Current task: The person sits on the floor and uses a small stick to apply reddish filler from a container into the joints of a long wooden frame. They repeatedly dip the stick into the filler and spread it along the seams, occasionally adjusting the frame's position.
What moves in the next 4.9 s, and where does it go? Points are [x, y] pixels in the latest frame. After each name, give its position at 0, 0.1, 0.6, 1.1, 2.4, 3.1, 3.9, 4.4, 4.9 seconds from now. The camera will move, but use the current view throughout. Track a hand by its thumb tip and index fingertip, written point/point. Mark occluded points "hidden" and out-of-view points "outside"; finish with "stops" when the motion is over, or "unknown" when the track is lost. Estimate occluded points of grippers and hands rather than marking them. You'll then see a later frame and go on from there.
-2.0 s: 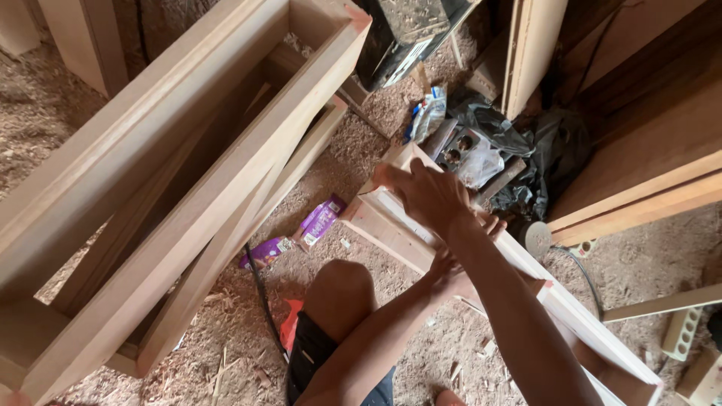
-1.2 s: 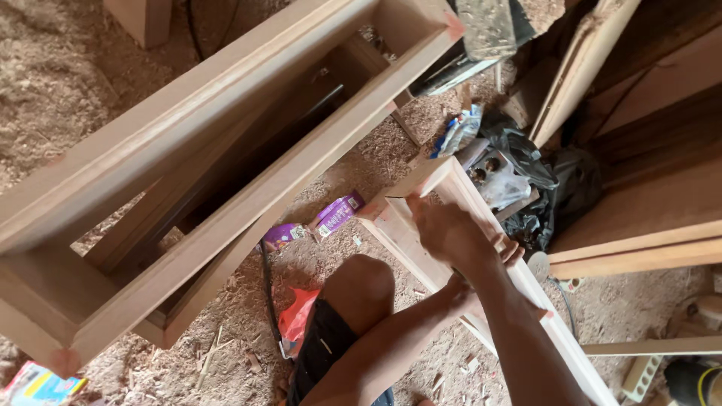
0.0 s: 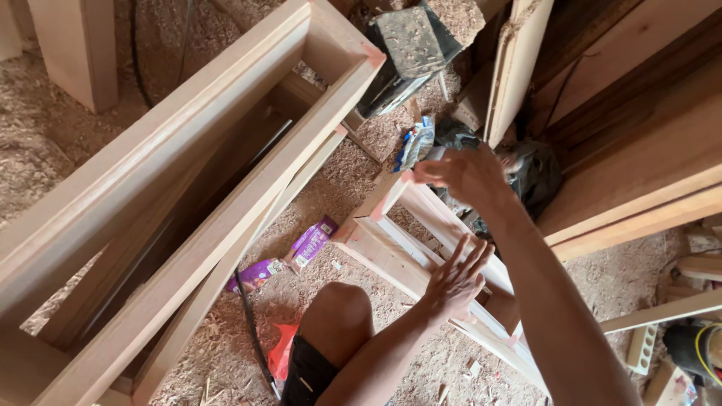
long wooden frame with a middle divider: [502, 307] [503, 306] [503, 304] [500, 304] [514, 328] stops
putty knife stained with red filler: [434, 171] [449, 170] [429, 165] [485, 194] [535, 400] [552, 398] outside outside outside
left hand: [478, 318]/[483, 264] [478, 318]/[484, 264] [472, 317]/[487, 263] [458, 309]/[482, 276] [480, 343]/[494, 300] [475, 340]/[489, 301] outside outside outside
right hand: [445, 176]/[419, 172] [454, 172]/[433, 168] [442, 172]/[416, 163] [496, 207]/[475, 186] [523, 394]/[547, 386] [549, 393]/[540, 373] outside outside outside

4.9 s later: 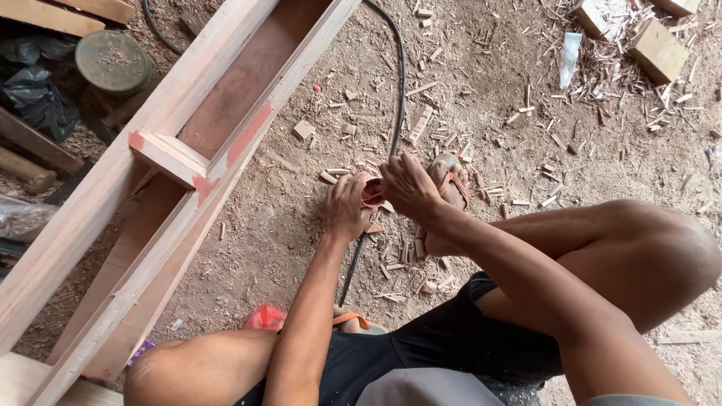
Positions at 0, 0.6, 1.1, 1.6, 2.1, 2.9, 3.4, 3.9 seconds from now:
long wooden frame with a middle divider: [167, 160] [167, 160] [167, 160] [174, 151] stops
putty knife stained with red filler: [389, 187] [405, 169] [315, 124] [294, 164] [274, 101] [341, 79] [313, 119] [341, 24]
left hand: [380, 205]/[367, 166] [362, 215]/[337, 170] [181, 225]/[137, 209] [181, 230]/[137, 214] [179, 231]/[137, 216] [179, 230]/[143, 216] [178, 230]/[146, 216] [182, 229]/[150, 216]
right hand: [390, 186]/[402, 176] [414, 165]/[414, 168] [317, 146]/[302, 119] [308, 170]/[276, 156] [285, 104]/[255, 109] [341, 83]/[332, 63] [310, 130]/[297, 104] [350, 32]/[337, 29]

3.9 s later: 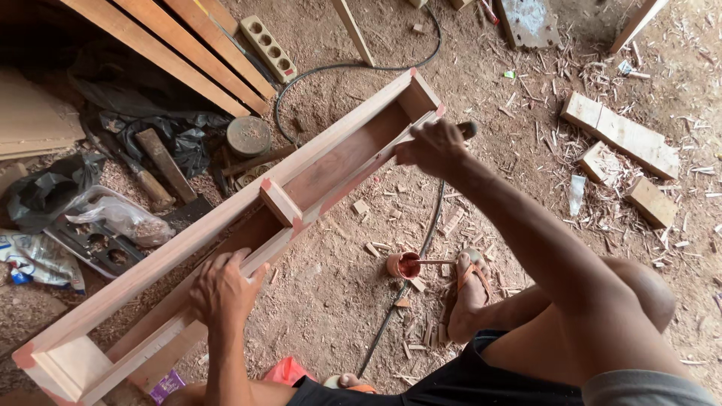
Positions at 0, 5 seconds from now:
putty knife stained with red filler: [415, 148] [524, 162]
right hand: [421, 154]/[411, 150] [529, 151]/[519, 148]

